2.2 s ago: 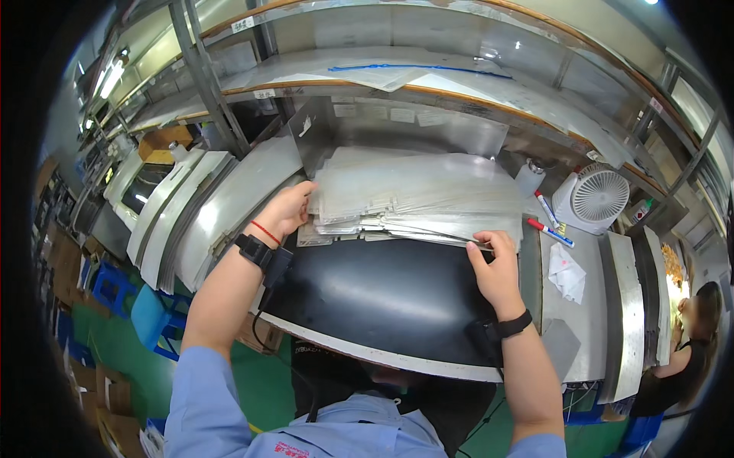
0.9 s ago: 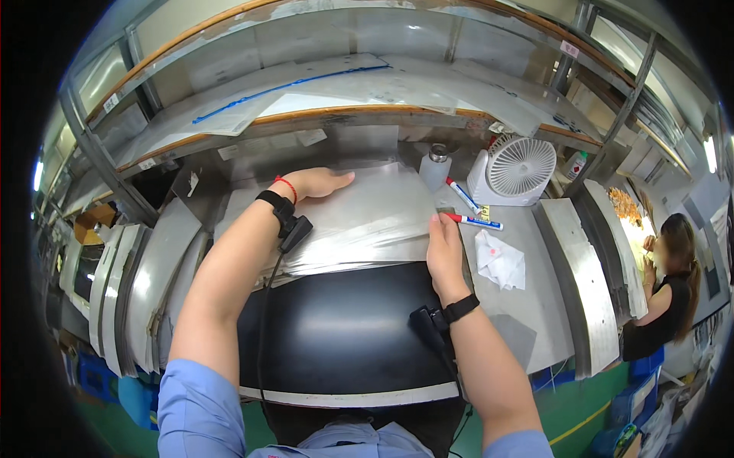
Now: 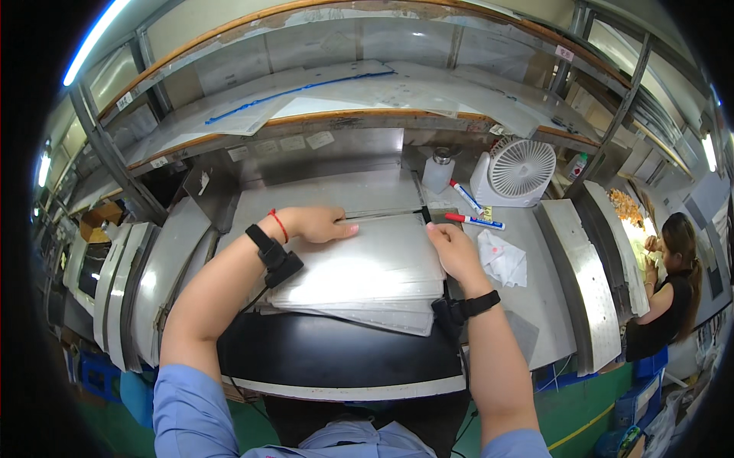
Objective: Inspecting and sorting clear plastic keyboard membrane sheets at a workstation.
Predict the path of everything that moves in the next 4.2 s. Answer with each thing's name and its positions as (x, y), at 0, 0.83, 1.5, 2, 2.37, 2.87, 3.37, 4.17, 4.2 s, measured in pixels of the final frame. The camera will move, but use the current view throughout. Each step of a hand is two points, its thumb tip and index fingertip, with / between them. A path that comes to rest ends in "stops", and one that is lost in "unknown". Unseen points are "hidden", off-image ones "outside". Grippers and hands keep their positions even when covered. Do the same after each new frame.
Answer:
stack of clear plastic membrane sheets: (358, 266) (317, 291) (303, 280) stops
clear keyboard membrane sheet: hidden hidden (323, 276) (312, 272) (312, 271) (311, 266) (324, 267) (324, 336) (324, 335)
left hand: (356, 229)/(340, 223) (231, 230)/(246, 229) (208, 222)/(230, 221) (230, 240)/(245, 238) (229, 239)/(243, 240) (227, 239)/(241, 236) (222, 242)/(226, 244) (288, 304)/(296, 291) (288, 303)/(295, 291)
right hand: (429, 227)/(433, 234) (404, 268)/(407, 237) (433, 240)/(435, 232) (432, 238)/(434, 232) (432, 240)/(433, 232) (432, 238)/(433, 231) (519, 219)/(454, 204) (340, 314)/(346, 267) (340, 312)/(347, 266)

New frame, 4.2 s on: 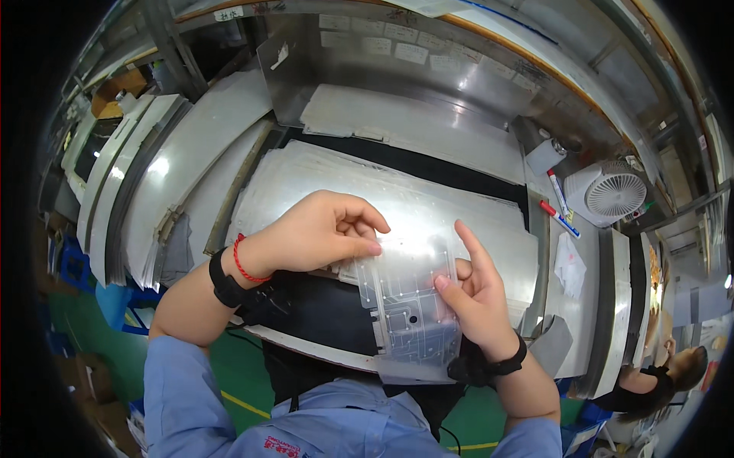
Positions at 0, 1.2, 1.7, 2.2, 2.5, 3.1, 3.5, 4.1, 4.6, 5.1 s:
left hand: (375, 250)/(383, 233) (383, 246)/(392, 258) (385, 265)/(381, 286) (390, 272)/(381, 292) (385, 271)/(383, 290) (392, 271)/(385, 291) (387, 269)/(388, 289) (388, 254)/(395, 277) (388, 266)/(389, 283) (392, 261)/(382, 282)
right hand: (441, 280)/(458, 224) (441, 294)/(434, 249) (436, 304)/(426, 260) (439, 305)/(427, 262) (439, 304)/(428, 261) stops

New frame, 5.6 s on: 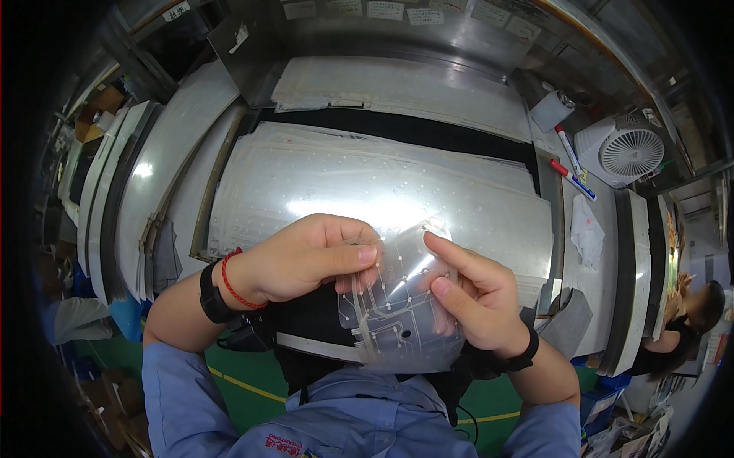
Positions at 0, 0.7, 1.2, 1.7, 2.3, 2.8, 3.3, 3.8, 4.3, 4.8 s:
clear keyboard membrane sheet: (401, 303) (402, 305) (398, 303) (399, 302) (399, 304) (403, 290) (404, 288) (403, 288) (392, 270) (399, 267)
left hand: (374, 249)/(377, 274) (371, 249)/(375, 277) (373, 251)/(373, 265) (372, 249)/(372, 270) (371, 252)/(371, 285) (336, 193)/(365, 183) (357, 220)/(365, 228) (358, 219)/(366, 229) (340, 185)/(351, 201) (358, 226)/(374, 219)
right hand: (440, 287)/(424, 237) (441, 290)/(427, 238) (437, 291)/(428, 240) (438, 288)/(428, 237) (439, 290)/(426, 241) (446, 284)/(440, 231) (450, 276)/(442, 226) (449, 277)/(441, 227) (431, 282)/(459, 201) (440, 274)/(461, 201)

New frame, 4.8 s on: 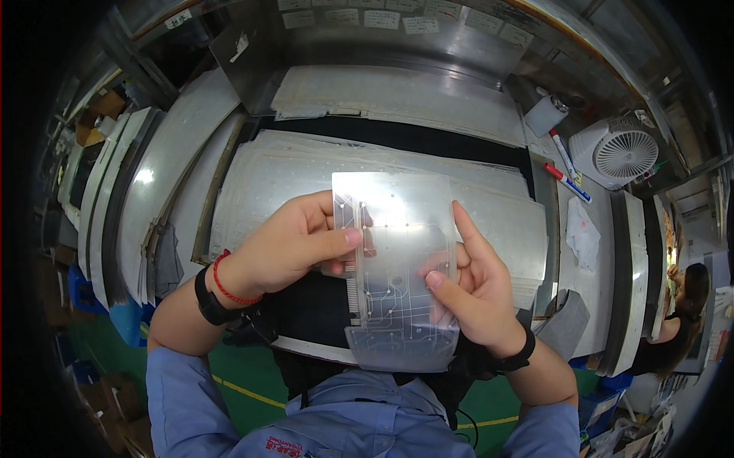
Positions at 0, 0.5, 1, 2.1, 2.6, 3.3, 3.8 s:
clear keyboard membrane sheet: (397, 270) (397, 269) (397, 269) (397, 269) (399, 268) (337, 200) (394, 269)
left hand: (357, 231)/(372, 224) (361, 230)/(385, 218) (355, 233)/(380, 218) (355, 232)/(376, 219) (355, 233)/(368, 226) (262, 156)/(276, 133) (339, 243)/(355, 238)
right hand: (436, 276)/(456, 206) (430, 277)/(446, 207) (431, 281)/(442, 212) (431, 282)/(443, 212) (433, 277)/(453, 207) (432, 271)/(468, 198) (451, 255)/(463, 201)

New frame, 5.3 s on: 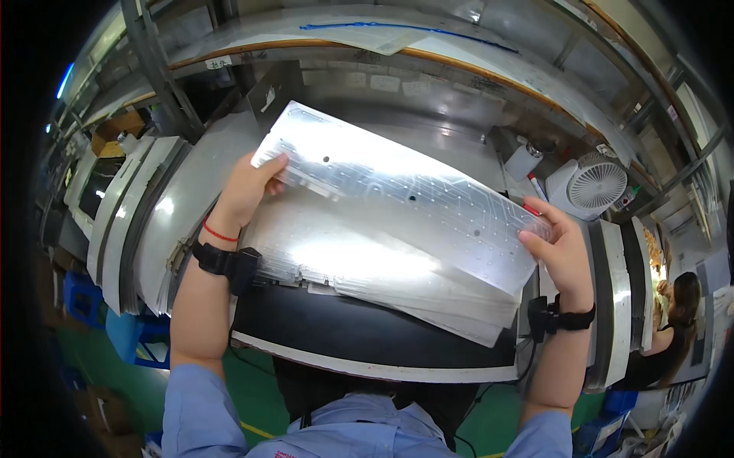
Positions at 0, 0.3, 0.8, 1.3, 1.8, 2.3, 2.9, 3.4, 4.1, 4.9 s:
clear keyboard membrane sheet: (399, 197) (407, 195) (409, 195) (399, 149) stops
clear keyboard membrane sheet: hidden hidden hidden (388, 241) (384, 239) (390, 239) (399, 234) (419, 239) (395, 255) (393, 255)
left hand: (282, 155)/(286, 162) (303, 174)/(304, 177) (290, 161)/(297, 174) (272, 147)/(283, 146) (273, 150)/(284, 148) (299, 180)/(302, 166) (291, 162)/(298, 155) (308, 208)/(335, 193) (373, 302)/(396, 282) (373, 296)/(395, 279)
right hand: (520, 239)/(520, 204) (514, 226)/(519, 205) (518, 227)/(525, 206) (519, 228)/(522, 212) (513, 238)/(510, 231) (522, 227)/(520, 220) (529, 225)/(527, 217) (521, 226)/(518, 220) (433, 310)/(424, 298) (434, 310)/(424, 295)

